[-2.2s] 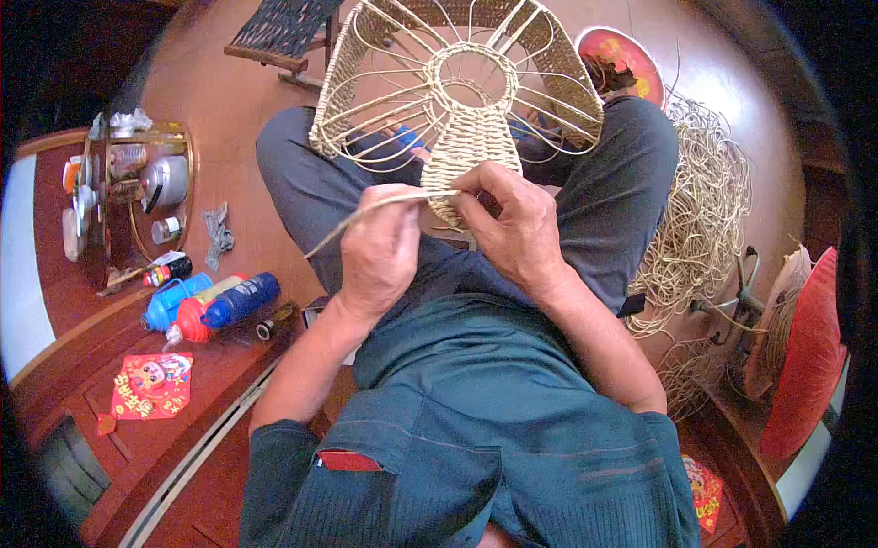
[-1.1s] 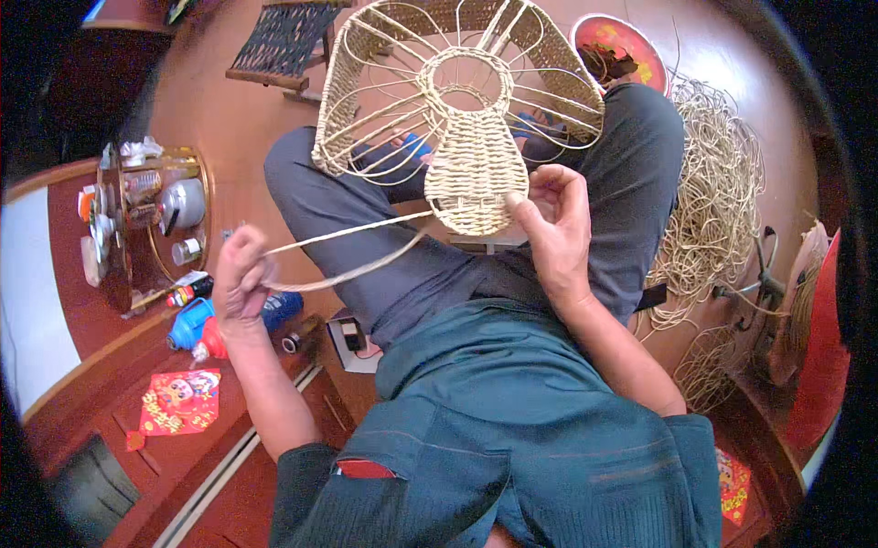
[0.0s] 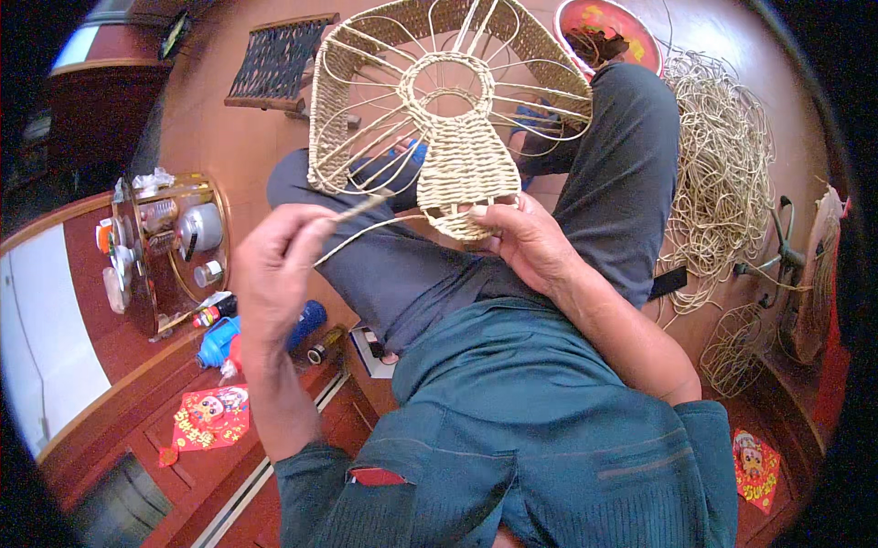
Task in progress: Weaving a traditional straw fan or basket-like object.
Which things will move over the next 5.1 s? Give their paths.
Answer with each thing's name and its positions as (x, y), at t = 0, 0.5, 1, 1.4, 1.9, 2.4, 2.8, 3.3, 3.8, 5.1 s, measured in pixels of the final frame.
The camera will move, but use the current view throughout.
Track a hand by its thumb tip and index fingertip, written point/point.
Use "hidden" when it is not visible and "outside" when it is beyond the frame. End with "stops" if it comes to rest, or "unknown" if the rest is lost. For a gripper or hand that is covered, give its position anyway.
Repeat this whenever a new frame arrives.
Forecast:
straw weaving strand: (350, 236) (406, 221) (298, 248) (298, 230) (307, 225) (346, 239) (344, 243) (354, 248) (364, 254) (405, 232)
left hand: (316, 223)/(322, 218) (393, 231)/(386, 225) (416, 220)/(409, 215) (447, 220)/(447, 208) (476, 213)/(474, 204) (490, 214)/(492, 202) (466, 221)/(467, 207) (470, 222)/(481, 205) (481, 213)/(495, 189) (629, 249)/(637, 232)
right hand: (474, 209)/(457, 190) (473, 212)/(456, 192) (473, 223)/(461, 191) (471, 221)/(466, 183) (478, 225)/(470, 183) (483, 230)/(474, 185) (492, 226)/(481, 182) (492, 222)/(476, 187) (501, 213)/(488, 185) (537, 229)/(526, 191)

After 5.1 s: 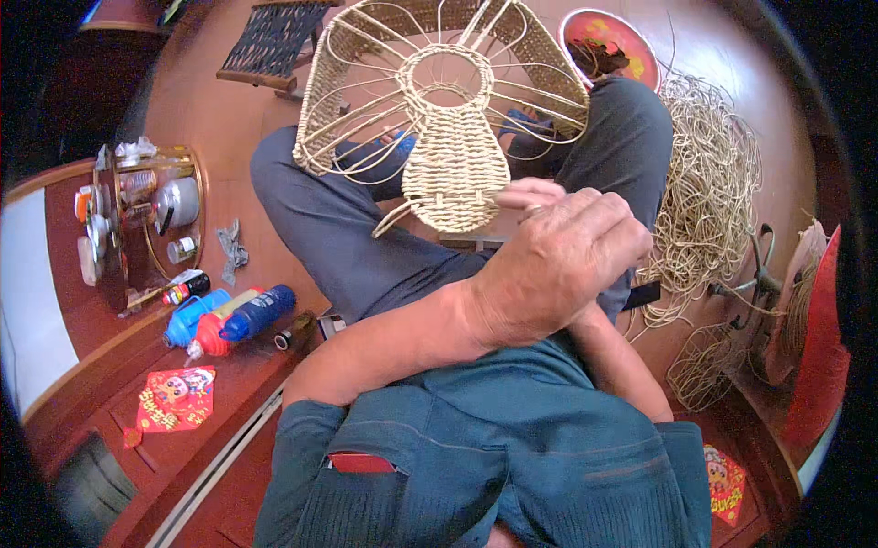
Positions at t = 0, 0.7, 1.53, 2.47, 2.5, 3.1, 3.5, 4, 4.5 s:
straw weaving strand: (388, 219) (593, 194) (598, 207) (617, 207) (619, 206) (605, 205) (613, 209) (616, 209) (615, 222)
left hand: (614, 255)/(623, 239) (407, 207)/(404, 175) (408, 204)/(399, 193) (419, 198)/(432, 185) (430, 196)/(442, 180) (476, 209)/(477, 183) (472, 201)/(473, 173) (466, 196)/(485, 174) (453, 185)/(479, 166)
right hand: (522, 228)/(514, 189) (716, 175)/(696, 174) (700, 192)/(685, 201) (526, 197)/(528, 200) (524, 197)/(524, 200) (496, 199)/(490, 206) (518, 197)/(512, 180) (514, 203)/(519, 183) (506, 197)/(513, 197)

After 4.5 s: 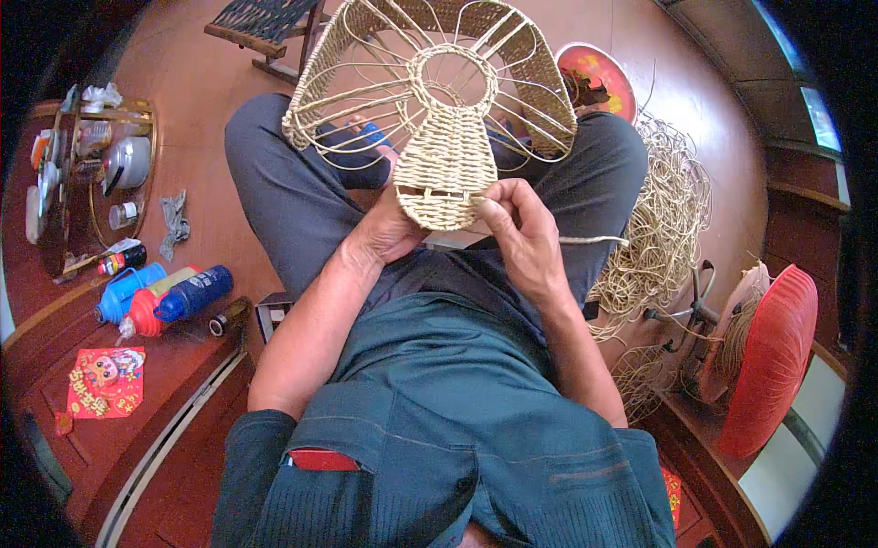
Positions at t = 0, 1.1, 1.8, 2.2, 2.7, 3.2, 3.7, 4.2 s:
straw weaving strand: (583, 240) (561, 204) (555, 255) (484, 247) (471, 267) (472, 267) (482, 241) (481, 211)
left hand: (434, 182)/(458, 169) (508, 208)/(527, 203) (465, 214)/(470, 194) (453, 205)/(468, 177) (431, 194)/(444, 190) (437, 189)/(460, 175) (426, 181)/(453, 169) (427, 179)/(453, 168)
right hand: (484, 202)/(489, 204) (624, 206)/(614, 207) (602, 215)/(585, 213) (511, 205)/(520, 196) (489, 197)/(499, 190) (484, 204)/(497, 185) (497, 199)/(501, 197) (484, 212)/(496, 196)

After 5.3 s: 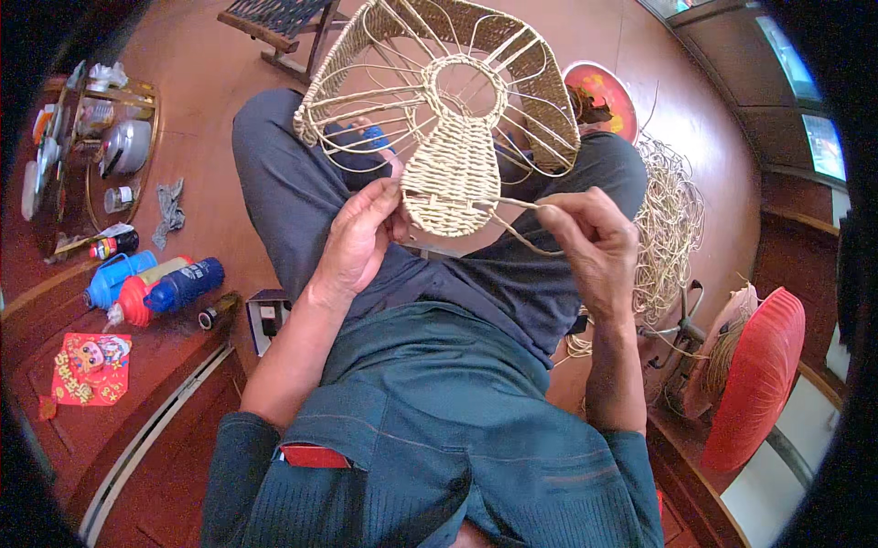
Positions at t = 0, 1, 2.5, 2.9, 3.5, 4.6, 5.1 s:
straw weaving strand: (525, 230) (494, 213) (499, 219) (325, 191) (308, 160) (356, 196) (392, 170)
left hand: (390, 184)/(411, 187) (423, 210)/(440, 171) (380, 169)/(399, 174) (225, 130)/(257, 122) (236, 106)/(274, 82) (407, 197)/(405, 162) (416, 208)/(418, 199)
right hand: (546, 211)/(548, 206) (496, 212)/(503, 208) (475, 162)/(469, 155) (522, 183)/(515, 175) (412, 193)/(410, 175) (447, 215)/(431, 202) (446, 208)/(430, 199)

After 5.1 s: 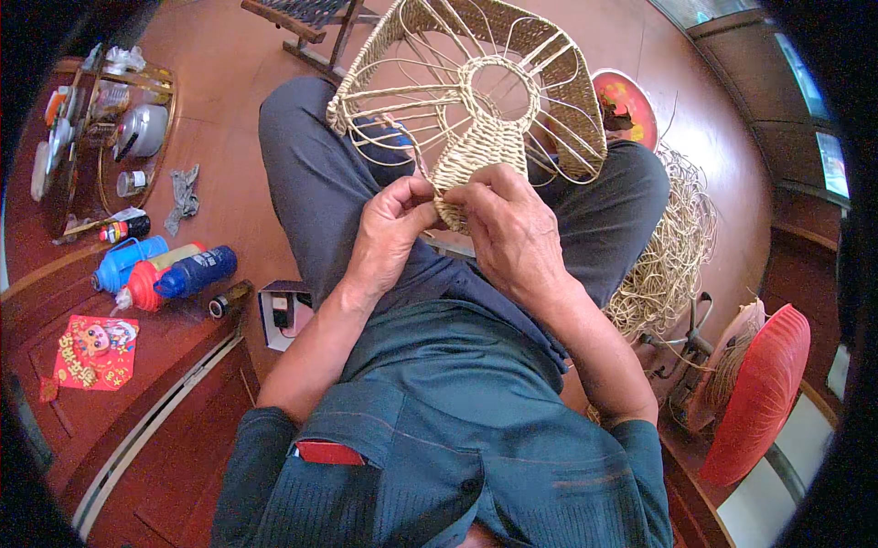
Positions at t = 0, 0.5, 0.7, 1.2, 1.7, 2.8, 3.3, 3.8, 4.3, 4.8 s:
straw weaving strand: (421, 167) (383, 189) (382, 199) (375, 206) (397, 106) (474, 273) (491, 256) (391, 202) (358, 134) (429, 178)
left hand: (443, 207)/(445, 197) (347, 197)/(355, 185) (340, 195)/(348, 185) (254, 144)/(303, 115) (408, 144)/(404, 125) (418, 216)/(432, 187) (434, 199)/(431, 159) (358, 172)/(371, 148) (341, 136)/(359, 125) (410, 168)/(418, 157)
right hand: (475, 209)/(460, 198) (469, 210)/(464, 194) (460, 213)/(462, 196) (444, 213)/(457, 187) (462, 184)/(474, 180) (467, 209)/(469, 199) (459, 209)/(466, 198) (486, 210)/(504, 188) (487, 210)/(479, 181) (468, 202)/(459, 171)

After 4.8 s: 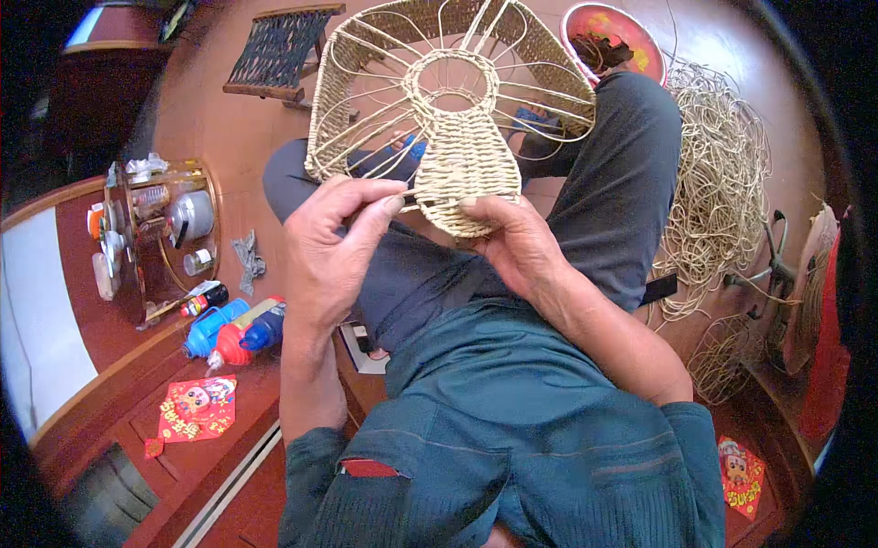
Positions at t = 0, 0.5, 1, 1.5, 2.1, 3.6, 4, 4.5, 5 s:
straw weaving strand: (409, 200) (412, 210) (413, 204) (430, 206) (435, 209) hidden (477, 198) (482, 207) hidden
left hand: (386, 199)/(391, 185) (385, 210)/(390, 199) (393, 199)/(397, 190) (424, 209)/(425, 197) (424, 208)/(426, 197) (455, 205)/(452, 197) (466, 181)/(468, 176) (469, 211)/(476, 199) (464, 228)/(473, 209)
right hand: (467, 203)/(456, 173) (465, 205)/(454, 171) (465, 206)/(448, 178) (466, 210)/(449, 198) (465, 215)/(456, 187) (494, 204)/(475, 172) (489, 199)/(470, 168) (488, 209)/(472, 178) (491, 207)/(475, 181)

